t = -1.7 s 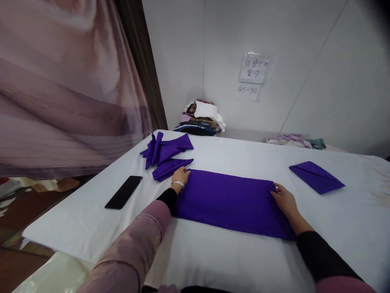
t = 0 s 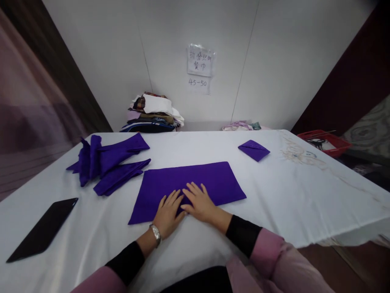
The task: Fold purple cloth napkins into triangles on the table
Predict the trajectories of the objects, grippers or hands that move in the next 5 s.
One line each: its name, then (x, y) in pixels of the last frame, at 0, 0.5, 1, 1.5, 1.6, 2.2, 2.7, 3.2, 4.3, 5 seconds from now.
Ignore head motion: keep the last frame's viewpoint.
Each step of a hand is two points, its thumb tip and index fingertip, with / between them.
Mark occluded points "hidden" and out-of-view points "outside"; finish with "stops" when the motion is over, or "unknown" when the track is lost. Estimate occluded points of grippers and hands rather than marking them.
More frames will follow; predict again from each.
purple cloth napkin: (188, 189) (188, 190) (189, 190) (197, 191) (195, 191) (195, 190) (196, 190) (196, 190) (188, 190) (190, 190)
left hand: (184, 210)/(184, 196) (189, 214)/(185, 197) (217, 209)/(211, 191) (154, 212)/(147, 199) (145, 214)/(138, 202) (148, 188)/(145, 185) (146, 184)/(144, 186) (143, 185)/(142, 187) (182, 207)/(180, 193) (183, 204)/(178, 191)
right hand: (183, 207)/(183, 190) (228, 205)/(231, 191) (233, 207)/(235, 192) (234, 208)/(236, 193) (234, 209)/(236, 193) (213, 206)/(214, 191) (213, 208)/(214, 193) (214, 206)/(214, 193) (187, 206)/(189, 189) (230, 193)/(232, 181)

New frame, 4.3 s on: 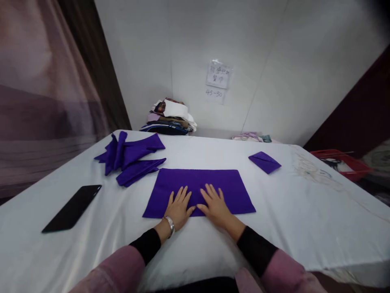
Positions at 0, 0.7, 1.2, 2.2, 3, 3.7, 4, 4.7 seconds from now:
left hand: (192, 207)/(191, 194) (193, 205)/(189, 192) (203, 198)/(199, 186) (162, 200)/(156, 188) (196, 185)/(191, 174) (165, 179)/(158, 172) stops
right hand: (198, 206)/(200, 190) (239, 201)/(241, 190) (240, 202)/(239, 191) (183, 204)/(184, 189) unknown

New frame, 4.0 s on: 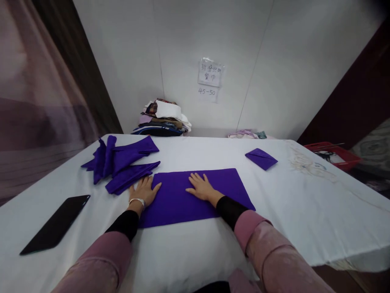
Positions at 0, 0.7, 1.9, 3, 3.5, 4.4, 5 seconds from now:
purple cloth napkin: (193, 195) (195, 195) (198, 194) (200, 195) (214, 186) (224, 191) (225, 191)
left hand: (160, 183)/(152, 176) (160, 181)/(151, 174) (185, 201)/(177, 187) (151, 205)/(141, 197) (236, 192)/(230, 174) (218, 215)/(217, 204) (217, 216)/(218, 202)
right hand: (186, 190)/(188, 178) (182, 217)/(185, 196) (207, 201)/(210, 185) (240, 196)/(243, 185) (238, 183)/(227, 184) (243, 192)/(245, 182) (240, 181)/(243, 170)

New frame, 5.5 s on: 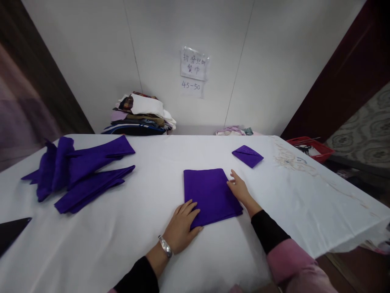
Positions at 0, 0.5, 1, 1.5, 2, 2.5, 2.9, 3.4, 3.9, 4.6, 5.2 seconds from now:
left hand: (200, 227)/(202, 211) (202, 226)/(203, 210) (199, 223)/(201, 220) (196, 224)/(197, 225) (194, 229)/(199, 220) (209, 230)/(208, 210) (212, 240)/(205, 209) (212, 241)/(206, 209) (211, 239)/(206, 209) (212, 240)/(205, 209) (209, 232)/(203, 205)
right hand: (227, 183)/(230, 170) (199, 212)/(201, 195) (248, 206)/(242, 198) (245, 212)/(237, 204) (224, 228)/(222, 207) (199, 213)/(194, 194) (174, 195)/(174, 181) (170, 171)/(173, 162) (181, 180)/(183, 169) unknown

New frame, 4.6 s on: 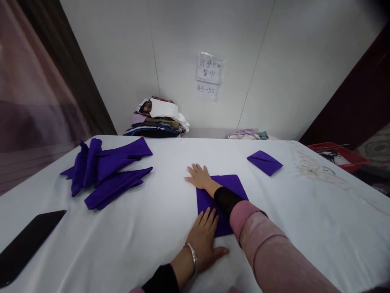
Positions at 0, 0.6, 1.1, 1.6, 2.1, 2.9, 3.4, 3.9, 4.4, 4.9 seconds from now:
purple cloth napkin: (222, 203) (222, 202) (221, 202) (223, 203) (223, 204) (176, 212) stops
left hand: (229, 252)/(220, 217) (226, 243)/(218, 212) (213, 189)/(205, 178) (213, 189)/(205, 179) (200, 180)/(200, 179) (150, 221)/(150, 207) unknown

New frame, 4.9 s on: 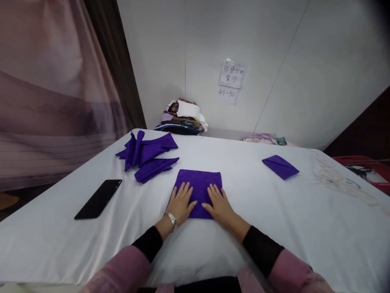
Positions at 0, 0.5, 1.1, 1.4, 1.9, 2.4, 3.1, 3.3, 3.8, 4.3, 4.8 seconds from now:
purple cloth napkin: (197, 193) (199, 193) (206, 196) (206, 196) (207, 198) (220, 200) (225, 212) (225, 205) (226, 201) stops
left hand: (195, 202)/(193, 188) (179, 197)/(176, 189) (203, 223)/(205, 216) (182, 188)/(181, 182) (183, 189)/(182, 188) (207, 216)/(200, 213) (204, 213)/(200, 223) (207, 201)/(207, 204) (203, 191)/(203, 186) (199, 190)/(197, 185) (194, 190)/(196, 185)
right hand: (203, 204)/(207, 188) (214, 220)/(209, 204) (243, 192)/(234, 182) (236, 200)/(235, 190) (238, 191)/(234, 182) (216, 205)/(212, 193) (220, 236)/(211, 233) (227, 201)/(225, 199) (233, 189)/(231, 183) (235, 188)/(231, 180) (234, 187)/(231, 180)

